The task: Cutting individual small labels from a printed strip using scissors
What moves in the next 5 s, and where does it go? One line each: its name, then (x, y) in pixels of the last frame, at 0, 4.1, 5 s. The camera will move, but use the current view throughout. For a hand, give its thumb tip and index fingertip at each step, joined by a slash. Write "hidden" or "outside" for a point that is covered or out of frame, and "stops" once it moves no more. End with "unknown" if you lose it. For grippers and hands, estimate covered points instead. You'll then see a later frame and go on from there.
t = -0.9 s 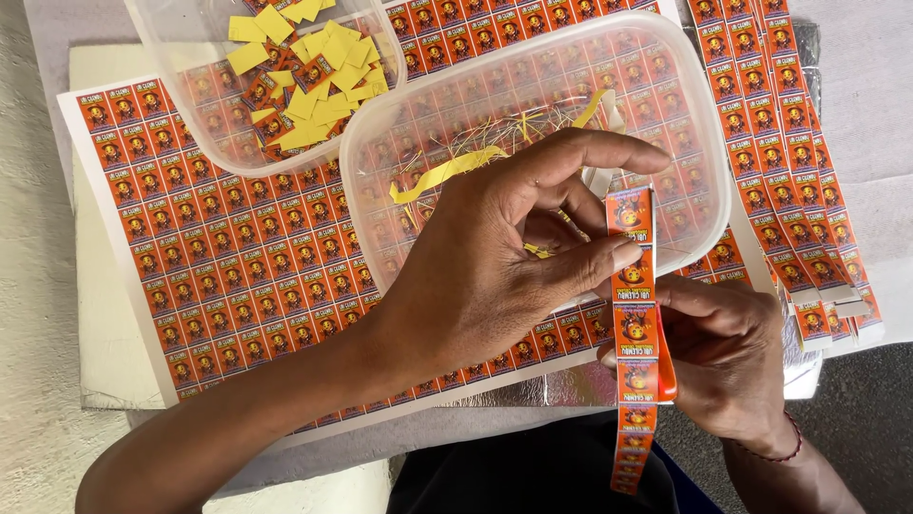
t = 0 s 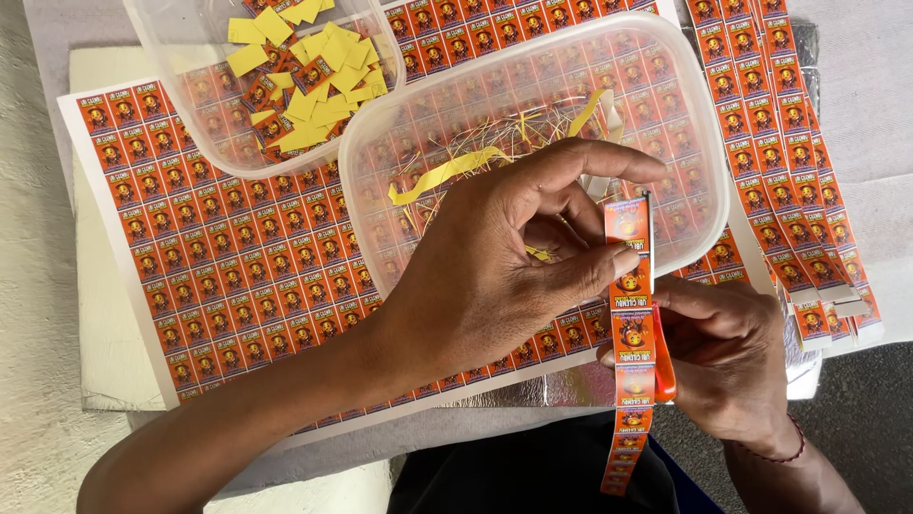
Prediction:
orange printed label strip: (633, 331) (575, 131) (623, 145)
red-handled scissors: (660, 340) hidden (818, 276)
left hand: (630, 260)/(662, 186) (587, 197)/(605, 108) (658, 279)/(636, 118)
right hand: (603, 365)/(607, 298) outside/(877, 228) (692, 318)/(792, 269)

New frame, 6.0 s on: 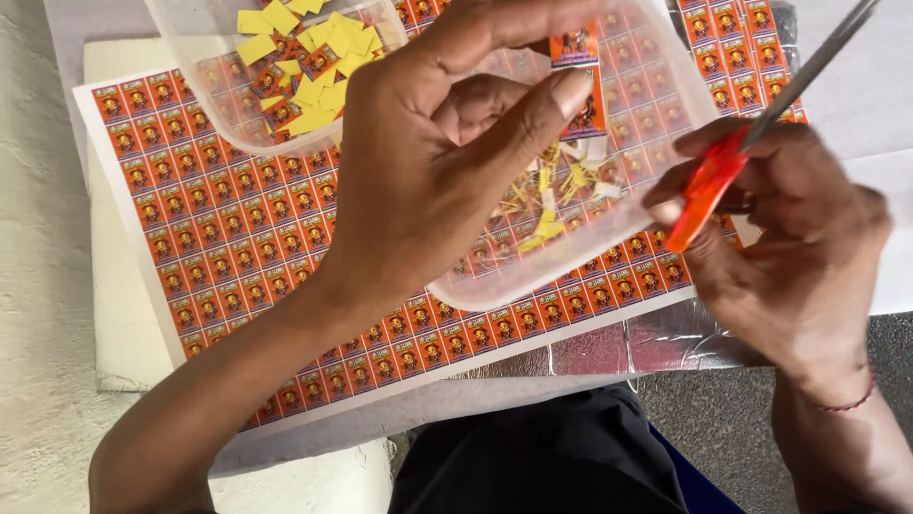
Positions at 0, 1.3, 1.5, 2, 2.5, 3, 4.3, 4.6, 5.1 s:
orange printed label strip: (576, 57) (623, 98) (600, 40) (596, 26) (601, 38) (610, 82) (600, 89) stops
red-handled scissors: (742, 143) (787, 57) (836, 48) (784, 281) (708, 320) (664, 336) (665, 314) stops
clear plastic tub of thin paper trimmings: (564, 160) (513, 160) stops
left hand: (583, 92)/(585, 21) (636, 222)/(665, 145) (616, 179)/(636, 91) (599, 160)/(632, 63) (612, 204)/(636, 79) (612, 224)/(656, 125) (628, 220)/(641, 119) (618, 218)/(641, 119) (613, 222)/(640, 118)
right hand: (647, 197)/(687, 149) (701, 134)/(697, 82) (733, 125)/(744, 66) (717, 359)/(708, 276) (674, 394)/(666, 330) (643, 405)/(626, 337) (638, 382)/(641, 310) (634, 368)/(626, 334) (633, 369)/(631, 347)

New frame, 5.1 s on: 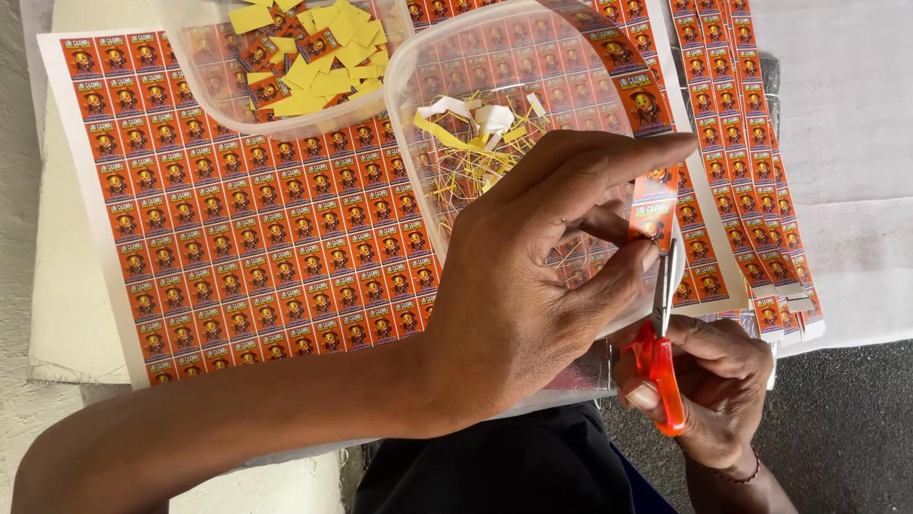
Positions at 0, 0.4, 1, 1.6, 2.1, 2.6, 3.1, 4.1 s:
orange printed label strip: (646, 110) (647, 110) (648, 109) (657, 110) (658, 110) (665, 110) (674, 124) (677, 128)
left hand: (637, 242)/(688, 142) (651, 238)/(688, 144) (652, 242)/(688, 140) (660, 240)/(699, 144) (643, 209)/(688, 141) (660, 225)/(687, 136) (657, 243)/(695, 149) (666, 251)/(702, 157)
right hand: (631, 390)/(625, 367) (630, 390)/(624, 366) (623, 381)/(623, 368) (623, 380)/(623, 362) (632, 389)/(626, 344) (627, 395)/(610, 355) (623, 387)/(616, 364) (634, 386)/(630, 382)

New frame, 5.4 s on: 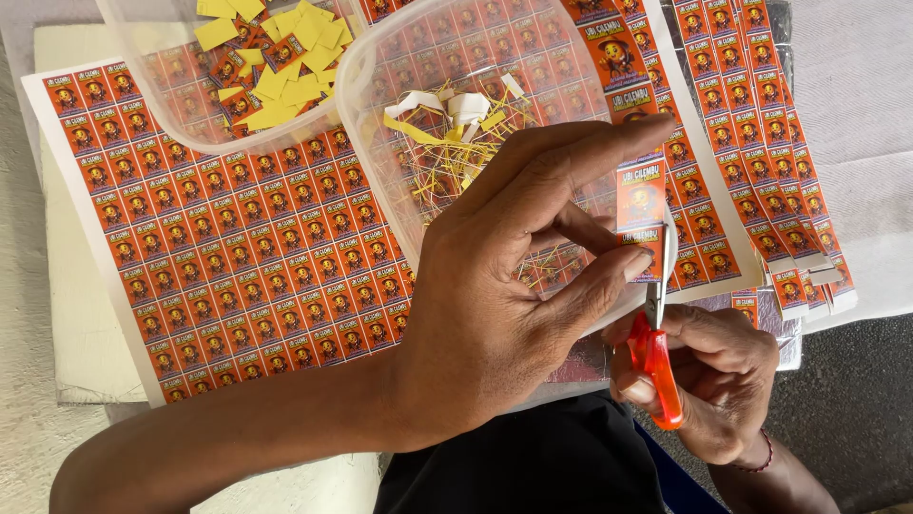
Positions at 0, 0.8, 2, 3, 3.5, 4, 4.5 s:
orange printed label strip: (631, 103) (643, 113) (510, 106) (534, 113) (524, 107) (530, 108) (533, 109)
red-handled scissors: (655, 328) (675, 330) (632, 381) (626, 358) stops
clear plastic tub of thin paper trimmings: (492, 157) (480, 150) (472, 160) stops
left hand: (628, 249)/(663, 126) (641, 259)/(674, 141) (580, 283)/(575, 184) (573, 273)/(577, 176) (559, 264)/(567, 166) (562, 259)/(569, 166) (564, 262)/(578, 165)
right hand: (623, 383)/(620, 380) (646, 386)/(630, 345) (612, 439)/(590, 395) (601, 418)/(595, 379) (591, 411)/(586, 377) (597, 408)/(592, 381) (593, 404)/(589, 380)

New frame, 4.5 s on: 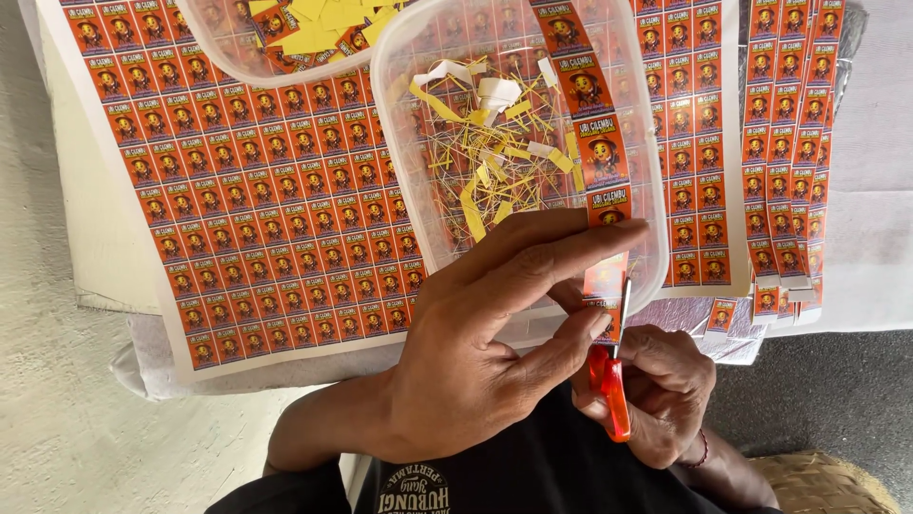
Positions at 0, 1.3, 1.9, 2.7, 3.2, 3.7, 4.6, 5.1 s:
orange printed label strip: (602, 157) (613, 168) (621, 177) (612, 179) (632, 191) (631, 190) (626, 180) (614, 190)
red-handled scissors: (613, 358) (611, 364) (614, 369) (617, 372) (618, 372) (618, 371) (617, 385) (615, 387)
left hand: (595, 297)/(635, 232) (615, 312)/(644, 246) (621, 325)/(648, 256) (615, 327)/(644, 243) (624, 331)/(659, 259) (624, 337)/(653, 255) (622, 318)/(624, 217) (600, 303)/(623, 228)
right hand: (583, 394)/(580, 370) (584, 394)/(578, 375) (583, 395)/(584, 385) (589, 411)/(583, 370) (593, 405)/(587, 349) (593, 401)/(582, 357) (585, 405)/(582, 387) (580, 414)/(579, 390)

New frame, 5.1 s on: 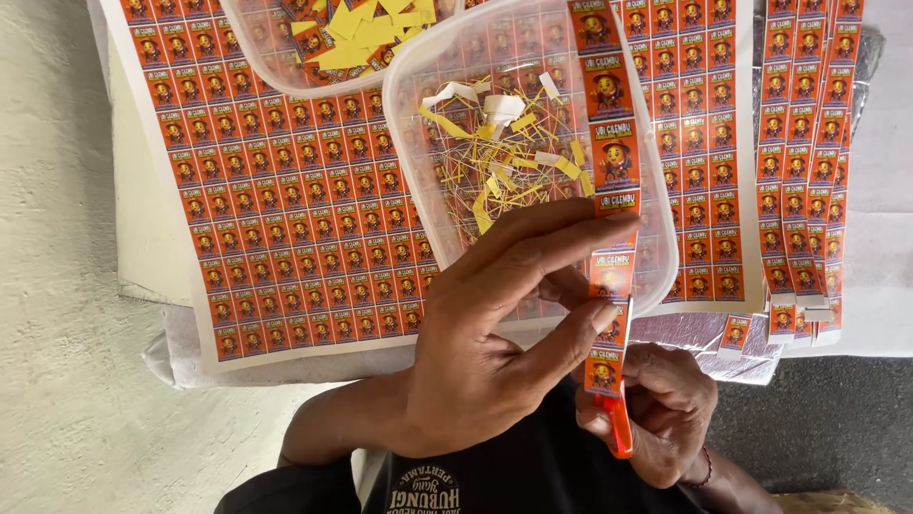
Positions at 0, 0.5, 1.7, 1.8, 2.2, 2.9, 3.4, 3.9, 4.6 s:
orange printed label strip: (616, 193) (619, 195) (620, 196) (623, 197) (625, 197) (628, 195) (631, 203) stops
left hand: (602, 300)/(624, 227) (605, 296)/(627, 230) (605, 300)/(629, 235) (607, 300)/(629, 237) (609, 304)/(631, 237) (615, 307)/(634, 237) (610, 316)/(632, 246) (621, 319)/(640, 245) (620, 318)/(644, 244)
right hand: (584, 415)/(585, 393) (587, 413)/(588, 393) (587, 410)/(587, 369) (588, 408)/(588, 370) (587, 401)/(589, 384) (588, 404)/(591, 368) (577, 394)/(593, 381) (590, 397)/(588, 392) (584, 396)/(592, 372)

